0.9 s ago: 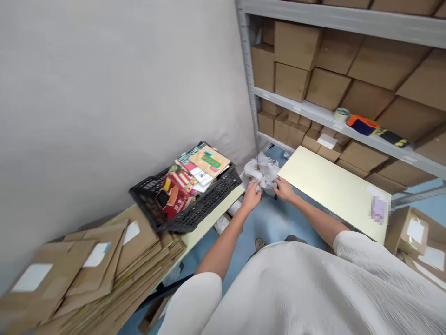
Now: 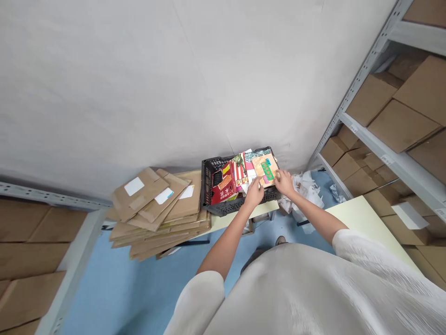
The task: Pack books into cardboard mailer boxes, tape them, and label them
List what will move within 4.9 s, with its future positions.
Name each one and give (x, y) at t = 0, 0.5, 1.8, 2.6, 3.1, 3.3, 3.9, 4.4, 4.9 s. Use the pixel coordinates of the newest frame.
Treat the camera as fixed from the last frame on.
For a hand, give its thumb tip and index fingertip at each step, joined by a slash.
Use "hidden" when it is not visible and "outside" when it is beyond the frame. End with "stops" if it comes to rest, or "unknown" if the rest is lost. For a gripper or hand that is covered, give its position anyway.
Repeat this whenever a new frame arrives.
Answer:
small tan book with green title: (266, 169) (279, 171) (361, 224) (356, 220) (349, 214) (353, 216) (363, 217) (363, 216) (353, 218)
left hand: (260, 186)/(263, 177) (268, 181)/(273, 176) (355, 216)/(354, 217) (354, 216)/(353, 215) (352, 209)/(351, 210) (355, 208)/(352, 210) (358, 209)/(356, 208) (361, 210)/(359, 211) (355, 211)/(354, 211)
right hand: (276, 179)/(276, 171) (289, 175)/(289, 170) (371, 235)/(369, 235) (360, 227)/(359, 227) (352, 223)/(351, 219) (357, 228)/(356, 227) (367, 227)/(366, 226) (360, 219)/(361, 218) (356, 231)/(355, 228)

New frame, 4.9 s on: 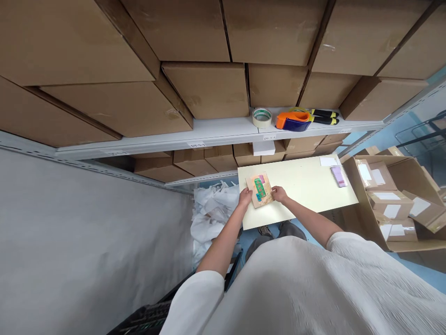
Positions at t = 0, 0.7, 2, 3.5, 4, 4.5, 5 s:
small tan book with green title: (260, 190) (254, 184) (250, 177) stops
black and yellow utility knife: (324, 120) hidden (319, 121) (322, 177) (321, 171) (328, 180) (328, 180)
orange and blue tape dispenser: (293, 121) (293, 121) (293, 121) (293, 121) (293, 121) (289, 120) (313, 142)
left hand: (254, 189)/(254, 189) (255, 207)/(256, 196) (265, 213)/(262, 210) (296, 214)/(290, 215) (293, 215)/(287, 216) (284, 213)/(279, 211) (283, 211)/(279, 210)
right hand: (271, 194)/(269, 192) (266, 204)/(260, 196) (327, 129)/(324, 122) (327, 183)/(326, 180) (323, 170)/(320, 167) (298, 126)/(293, 117) (313, 153)/(313, 149)

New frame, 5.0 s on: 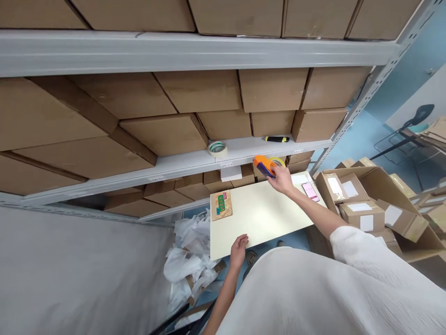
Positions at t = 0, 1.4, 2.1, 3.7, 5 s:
orange and blue tape dispenser: (268, 166) (291, 199) stops
white foam wrapping sheet: hidden hidden hidden (187, 268) (187, 226)
left hand: (248, 238)/(247, 236) (240, 244)/(238, 243) (188, 295)/(185, 292) (195, 271)/(193, 269) (200, 244)/(204, 240)
right hand: (268, 176)/(269, 172) (270, 202)/(270, 201) (215, 247)/(214, 247) (204, 255)/(204, 256) (207, 230)/(210, 221)

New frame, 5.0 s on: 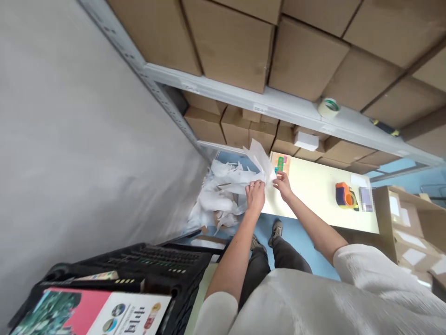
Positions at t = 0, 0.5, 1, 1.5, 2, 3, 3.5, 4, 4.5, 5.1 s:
white foam wrapping sheet: (256, 167) (255, 184) (260, 192) (272, 192) (272, 196) (274, 198) (279, 194) stops
left hand: (263, 189)/(265, 187) (285, 202)/(288, 203) (276, 199)/(280, 198) (272, 194)/(274, 194) (278, 211)/(279, 207) (263, 190)/(262, 187) (271, 203)/(274, 201) (263, 191)/(264, 185) (261, 195)/(263, 192) (270, 200)/(271, 188)
right hand: (274, 180)/(276, 174) (303, 187)/(301, 181) (298, 196)/(290, 187) (302, 193)/(300, 192) (304, 198)/(305, 191) (305, 194)/(302, 191) (302, 199)/(304, 193) (295, 198)/(292, 192) (284, 202)/(283, 194) (287, 198)/(288, 191)

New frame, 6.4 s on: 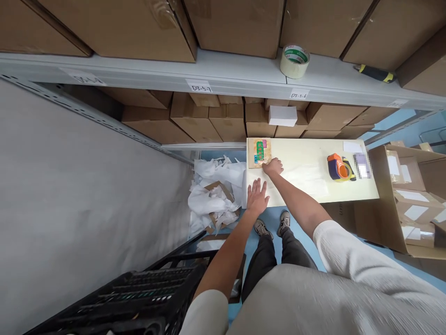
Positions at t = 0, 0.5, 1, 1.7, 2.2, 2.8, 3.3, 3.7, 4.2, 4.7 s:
small tan book with green title: (260, 153) (259, 152) (262, 152) (293, 174) (292, 175) (294, 174) (296, 172) (294, 173) (292, 171) (277, 173)
white foam wrapping sheet: (279, 182) (279, 182) (279, 182) (279, 182) (279, 182) (286, 176) (278, 175) (278, 175) (277, 174) (264, 178)
left hand: (267, 197)/(265, 182) (267, 197)/(265, 182) (268, 195)/(264, 181) (273, 187)/(270, 175) (286, 190)/(284, 178) (288, 191)/(286, 179) (283, 193)/(287, 178) (289, 187)/(288, 180) (288, 188)/(291, 182) (276, 183)/(276, 182)
right hand: (263, 164)/(271, 160) (262, 163)/(270, 158) (267, 158)/(268, 155) (298, 184)/(299, 181) (311, 184)/(311, 179) (315, 180)/(311, 173) (292, 191)/(287, 188) (304, 179)/(303, 174) (298, 176)/(299, 172) (286, 172)/(284, 173)

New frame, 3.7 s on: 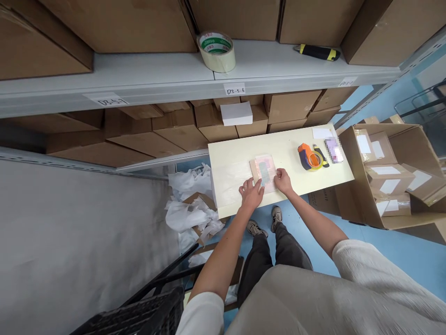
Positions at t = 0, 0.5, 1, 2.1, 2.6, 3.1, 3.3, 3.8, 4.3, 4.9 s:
small tan book with green title: (263, 172) (260, 171) (243, 177) (257, 171) (275, 163) (256, 167) (253, 169) (261, 166) (277, 163) (256, 170)
white foam wrapping sheet: (255, 175) (253, 174) (239, 181) (248, 177) (255, 171) (246, 173) (246, 173) (251, 171) (263, 169) (253, 171)
left hand: (261, 188)/(261, 180) (261, 188)/(264, 182) (244, 187)/(246, 185) (252, 185)/(249, 178) (270, 179)/(270, 171) (245, 171)/(242, 168) (246, 177)/(241, 171) (255, 177)/(252, 170) (262, 176)/(261, 170) (249, 178)/(248, 173)
right hand: (277, 176)/(276, 170) (268, 175)/(269, 170) (253, 174)/(252, 175) (269, 175)/(271, 170) (285, 165)/(285, 162) (268, 169)/(267, 169) (267, 174)/(267, 170) (273, 171)/(274, 166) (285, 167)/(286, 160) (266, 172)/(268, 169)

